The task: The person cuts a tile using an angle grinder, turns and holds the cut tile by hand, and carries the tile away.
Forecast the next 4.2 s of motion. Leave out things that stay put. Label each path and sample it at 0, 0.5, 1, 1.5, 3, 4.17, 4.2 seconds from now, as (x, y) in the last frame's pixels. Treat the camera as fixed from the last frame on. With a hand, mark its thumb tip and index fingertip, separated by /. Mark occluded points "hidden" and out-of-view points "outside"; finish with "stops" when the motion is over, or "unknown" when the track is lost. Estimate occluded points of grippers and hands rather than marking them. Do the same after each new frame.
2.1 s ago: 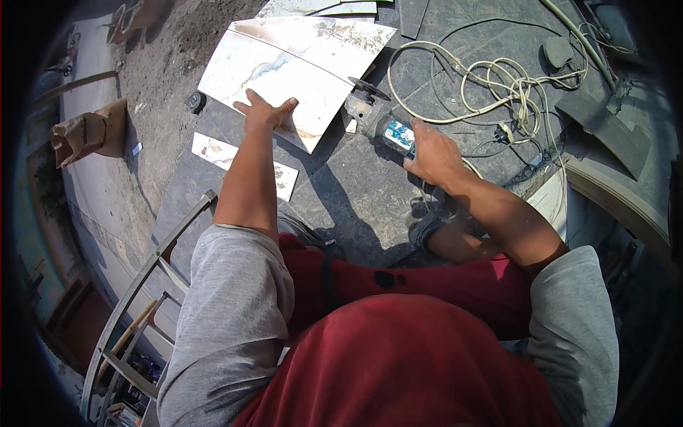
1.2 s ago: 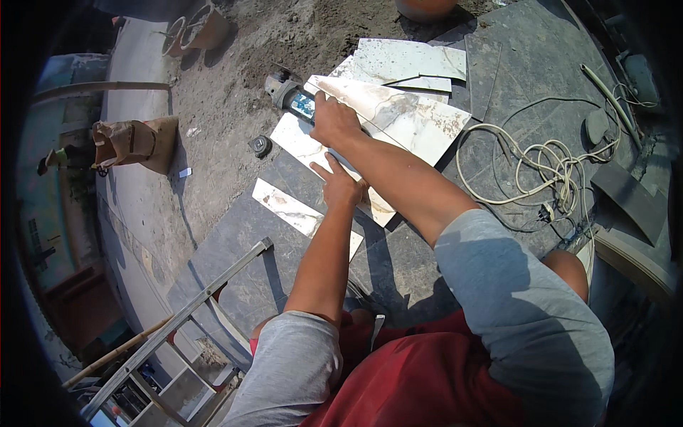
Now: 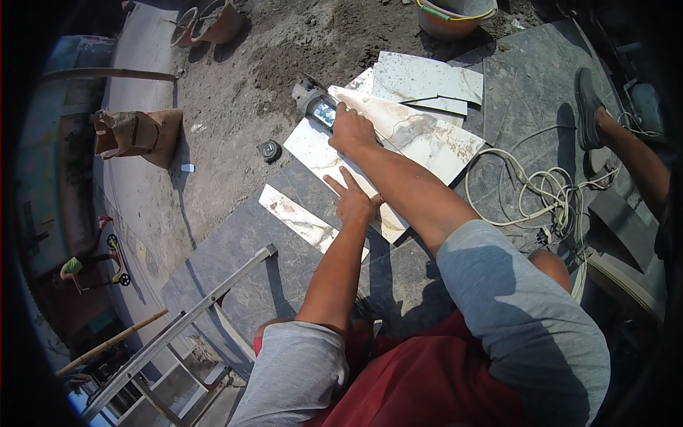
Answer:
angle grinder: (321, 108) (321, 108) (321, 108) (322, 108) (329, 114) (334, 117) (335, 118)
right hand: (336, 139)/(345, 113) (339, 138)/(345, 113) (338, 138)/(345, 113) (337, 140)/(346, 115) (346, 148)/(353, 120) (350, 151)/(360, 124) (350, 151)/(360, 124)

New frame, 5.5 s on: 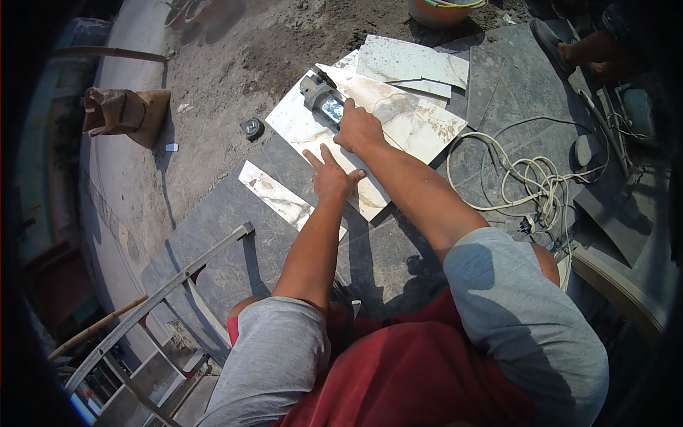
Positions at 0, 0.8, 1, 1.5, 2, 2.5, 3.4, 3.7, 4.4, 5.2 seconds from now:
angle grinder: (329, 104) (334, 108) (335, 109) (338, 112) (343, 116) (346, 119) (352, 124) (354, 125) (359, 130) (362, 135)

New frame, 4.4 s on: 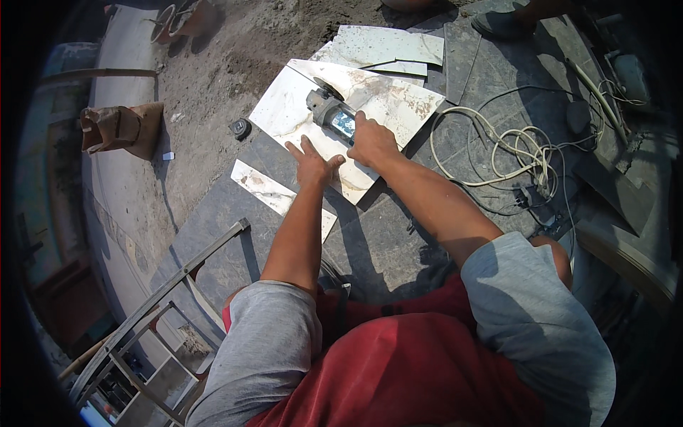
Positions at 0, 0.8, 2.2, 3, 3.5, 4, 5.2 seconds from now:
angle grinder: (336, 116) (340, 121) (347, 125) (349, 125) (350, 128) (353, 129) (365, 140)
right hand: (354, 153)/(363, 124) (359, 154)/(367, 128) (365, 160)/(373, 133) (368, 163)/(378, 136) (371, 163)/(378, 138) (372, 166)/(381, 140) (387, 175)/(392, 150)

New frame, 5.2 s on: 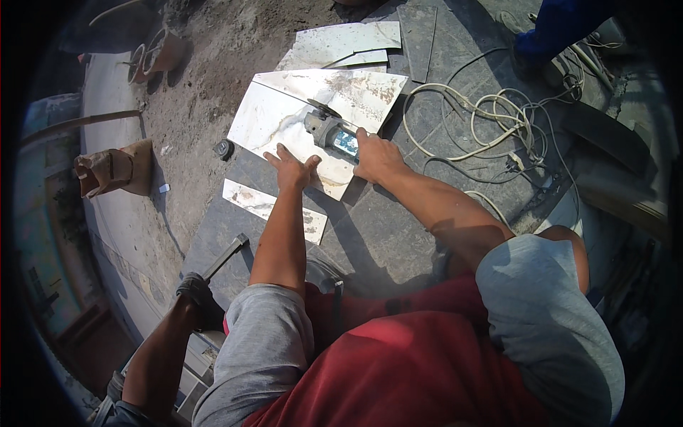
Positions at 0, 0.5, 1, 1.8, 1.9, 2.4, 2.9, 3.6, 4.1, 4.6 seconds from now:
angle grinder: (336, 136) (343, 140) (346, 141) (352, 143) (353, 143) (357, 144) (355, 149) (354, 148) (358, 149) (361, 151)
right hand: (364, 165)/(366, 140) (372, 169)/(373, 144) (376, 171)/(376, 145) (380, 174)/(381, 147) (381, 174)/(382, 147) (384, 175)/(385, 148) (383, 178)/(383, 147) (382, 178)/(382, 149) (385, 179)/(385, 151) (387, 182)/(389, 153)

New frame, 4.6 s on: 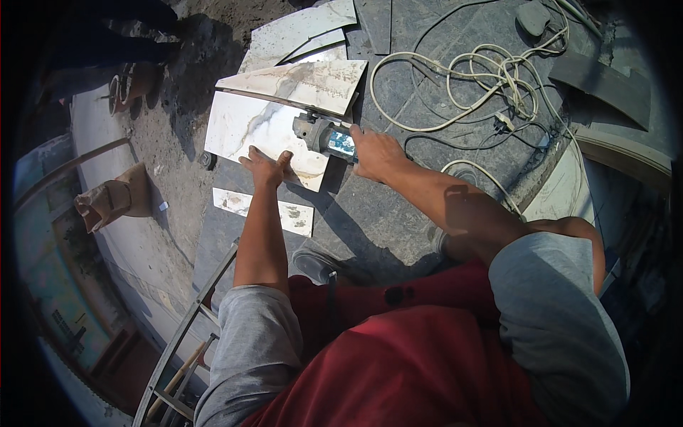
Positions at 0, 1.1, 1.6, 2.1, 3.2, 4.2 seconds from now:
angle grinder: (331, 138) (338, 141) (342, 142) (347, 144) (301, 56) (202, 54)
left hand: (291, 154)/(248, 150) (289, 154)/(247, 150) (289, 154)/(246, 149) (289, 154)/(246, 149) (297, 148)/(255, 150) (223, 67)/(219, 67)
right hand: (363, 164)/(360, 134) (371, 169)/(368, 135) (375, 171)/(370, 134) (380, 172)/(375, 136) (323, 104)/(333, 60) (229, 91)/(240, 56)

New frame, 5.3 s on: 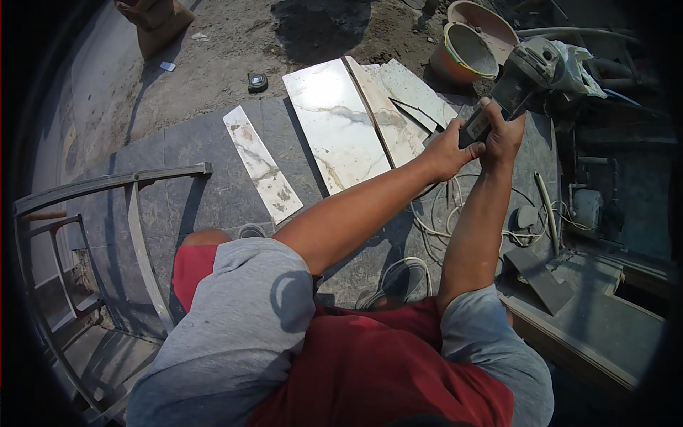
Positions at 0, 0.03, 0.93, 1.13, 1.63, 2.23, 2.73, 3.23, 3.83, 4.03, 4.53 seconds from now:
angle grinder: (512, 91) (513, 91) (498, 157) (486, 169) (475, 165) stops
large white marble-patterned tile: (337, 123) (337, 123) (337, 123) (337, 123) (337, 123) (331, 124) (338, 111) (334, 88) (336, 86) (342, 90) (354, 90)
left hand: (487, 150)/(465, 129) (489, 151)/(469, 128) (393, 113)/(383, 106) (339, 119)/(331, 105) (293, 164)/(283, 170) (307, 168)/(307, 176) (285, 128)/(296, 134) (273, 106)/(283, 114) (277, 97)/(287, 106) (286, 101)/(294, 111) (305, 105)/(302, 114)
right hand: (485, 98)/(500, 94) (489, 98)/(503, 93) (483, 175)/(505, 173) (474, 185)/(493, 184) (466, 181)/(483, 178) stops

